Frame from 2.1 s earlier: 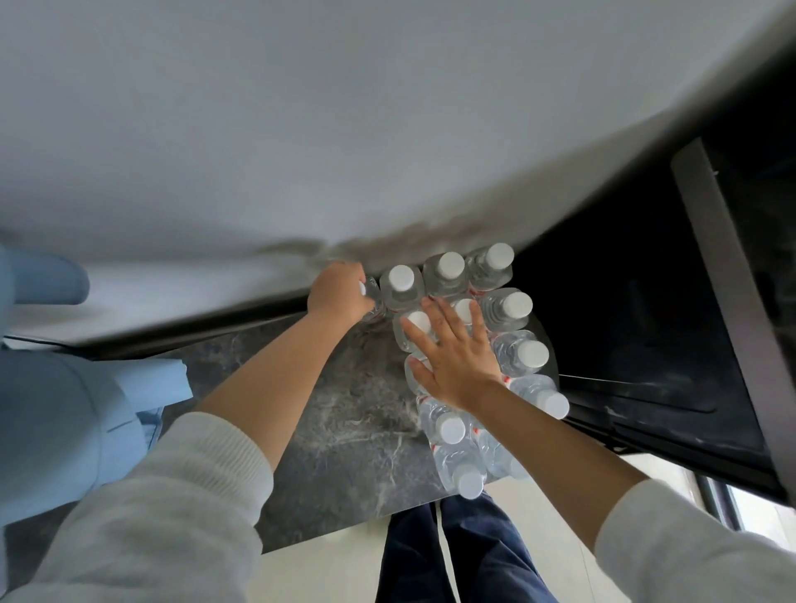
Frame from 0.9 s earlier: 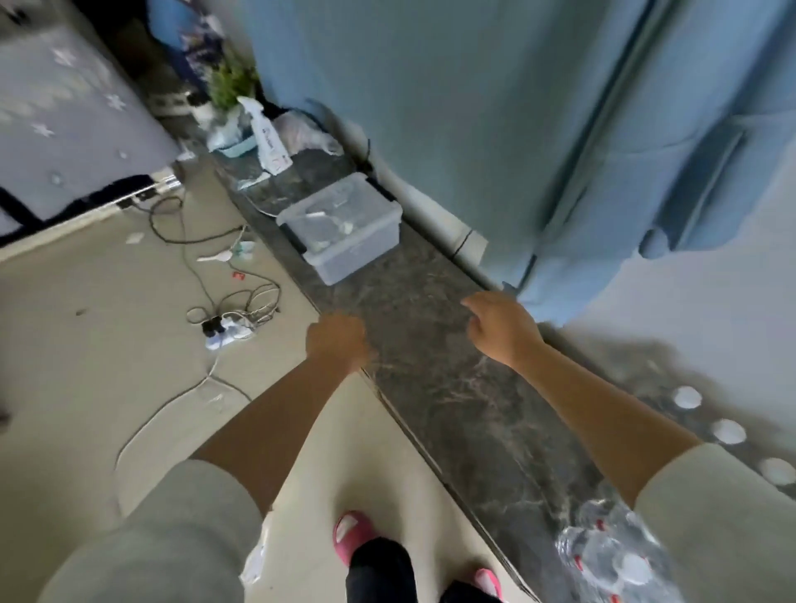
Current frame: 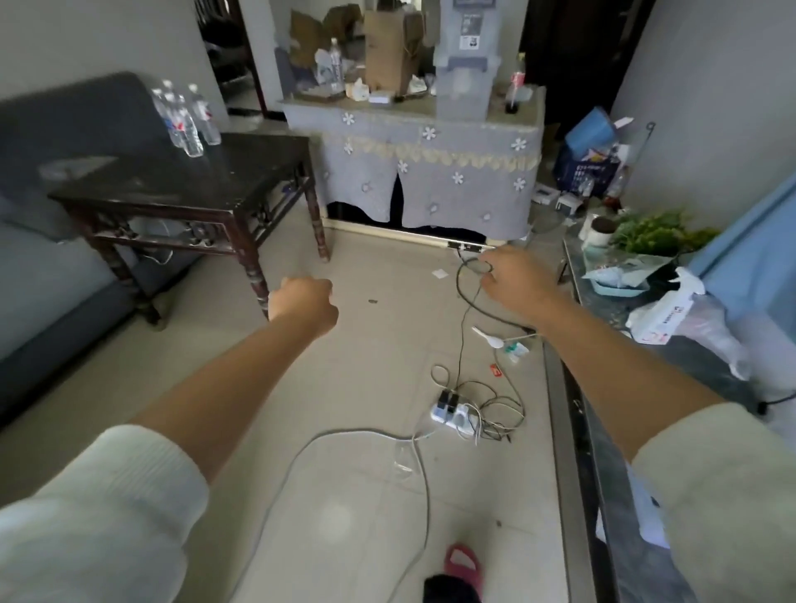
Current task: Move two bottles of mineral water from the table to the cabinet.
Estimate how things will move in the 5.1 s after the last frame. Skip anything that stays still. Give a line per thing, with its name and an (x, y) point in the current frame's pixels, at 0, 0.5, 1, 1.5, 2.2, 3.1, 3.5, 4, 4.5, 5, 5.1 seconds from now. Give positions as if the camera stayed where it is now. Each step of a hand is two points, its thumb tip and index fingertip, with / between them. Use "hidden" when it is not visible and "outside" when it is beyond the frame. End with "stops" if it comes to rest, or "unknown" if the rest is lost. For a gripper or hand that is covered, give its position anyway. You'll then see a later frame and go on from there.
red-label water bottle: (188, 131) (188, 131) (188, 131) (188, 131) (188, 131) (180, 124) (181, 128) (199, 118) (260, 110) (358, 120) (379, 128)
red-label water bottle: (205, 118) (205, 118) (205, 118) (205, 118) (205, 118) (200, 112) (202, 116) (225, 114) (292, 109) (384, 124) (402, 133)
left hand: (322, 303)/(322, 291) (259, 192)/(252, 193) (199, 133)/(196, 131) (210, 109)/(205, 107) (182, 80)/(177, 80) (172, 95)/(163, 100) (171, 100)/(164, 104) (196, 94)/(191, 96) (260, 85)/(260, 86) (356, 92)/(360, 96) (377, 96)/(381, 100)
right hand: (490, 276)/(484, 266) (371, 158)/(365, 155) (288, 104)/(282, 100) (274, 88)/(269, 85) (232, 64)/(227, 63) (191, 89)/(184, 88) (191, 94)/(188, 95) (214, 91)/(213, 93) (281, 82)/(281, 84) (369, 94)/(375, 92) (388, 100)/(395, 98)

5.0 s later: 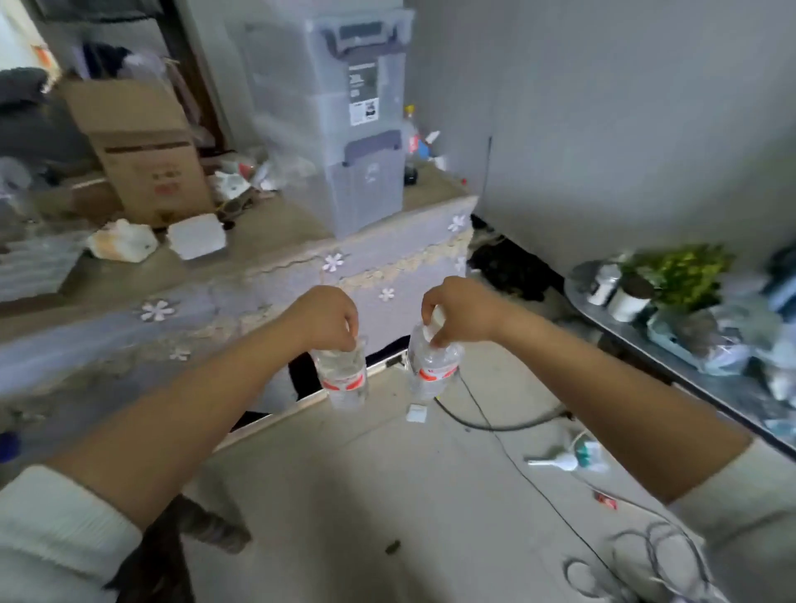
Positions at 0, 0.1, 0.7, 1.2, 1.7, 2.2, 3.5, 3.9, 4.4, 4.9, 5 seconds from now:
red-label water bottle: (342, 372) (427, 372) outside outside outside hidden hidden hidden hidden hidden hidden
red-label water bottle: (434, 361) (519, 373) outside outside hidden hidden hidden hidden hidden hidden hidden
left hand: (350, 340)/(355, 338) (442, 336)/(445, 334) outside outside unknown
right hand: (425, 344)/(418, 323) (522, 351)/(513, 329) outside unknown

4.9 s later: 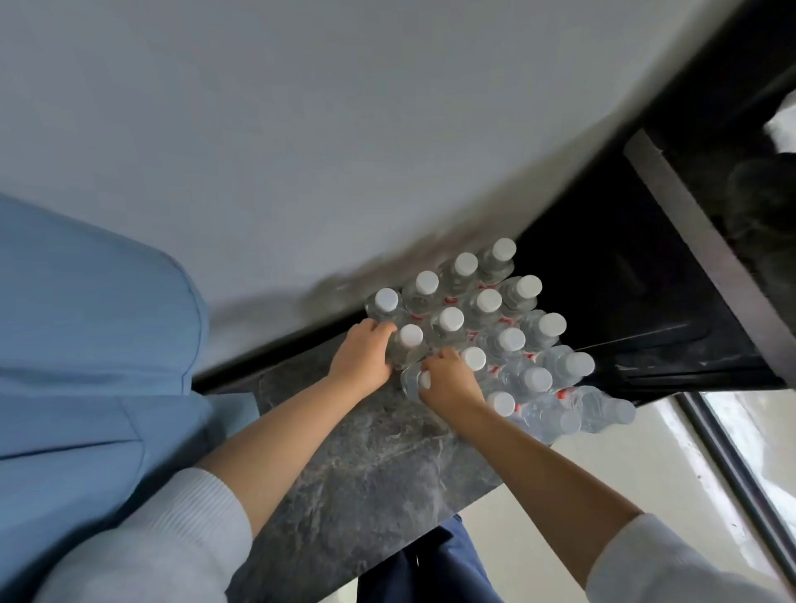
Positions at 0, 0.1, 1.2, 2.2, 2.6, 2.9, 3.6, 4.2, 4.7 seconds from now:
left hand: (387, 354)/(391, 325) (377, 356)/(381, 326) outside unknown
right hand: (425, 383)/(426, 377) (425, 377)/(428, 373) outside unknown

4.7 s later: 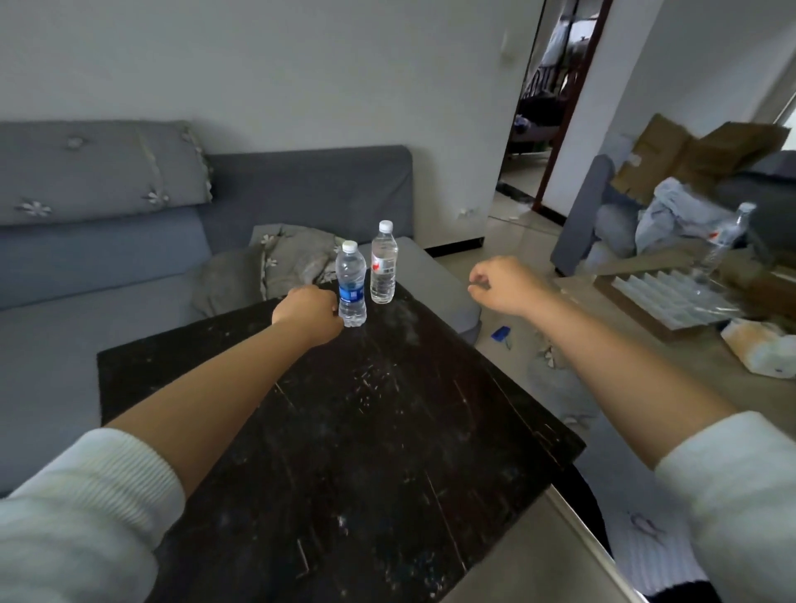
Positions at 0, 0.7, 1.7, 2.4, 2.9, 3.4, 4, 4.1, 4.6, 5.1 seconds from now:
blue-label water bottle: (352, 286) (357, 277) (355, 295) (526, 377) outside hidden hidden hidden hidden hidden
red-and-white-label water bottle: (383, 264) (383, 264) (405, 276) (603, 401) outside hidden hidden hidden hidden hidden
left hand: (336, 313)/(329, 308) (363, 248)/(349, 244) (360, 260)/(343, 261) (560, 344)/(546, 336) outside unknown
right hand: (468, 283)/(469, 275) (401, 226)/(393, 213) (419, 263)/(412, 257) (618, 372)/(616, 363) outside unknown

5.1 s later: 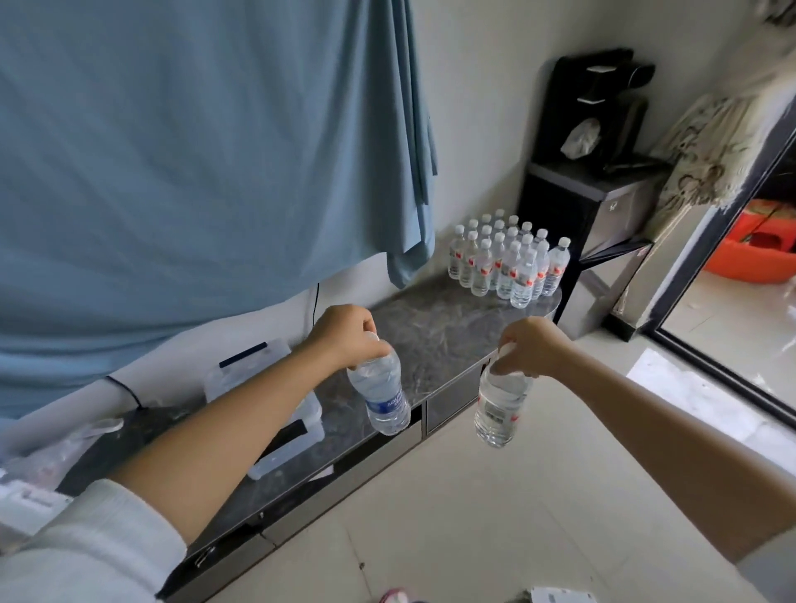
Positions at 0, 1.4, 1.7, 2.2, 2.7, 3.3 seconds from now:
blue-label water bottle: (379, 388) (504, 248) (504, 248) (502, 251) stops
red-and-white-label water bottle: (502, 400) (533, 261) (528, 266) (516, 265) stops
left hand: (383, 346)/(374, 344) (497, 240)/(491, 245) (499, 245)/(495, 250) (501, 250)/(498, 253) (501, 255)/(496, 256) (494, 260)/(490, 263)
right hand: (490, 372)/(495, 357) (539, 256)/(536, 259) (533, 265)/(529, 265) (521, 266)/(519, 266) (512, 265)/(511, 266) (515, 264)/(509, 263)

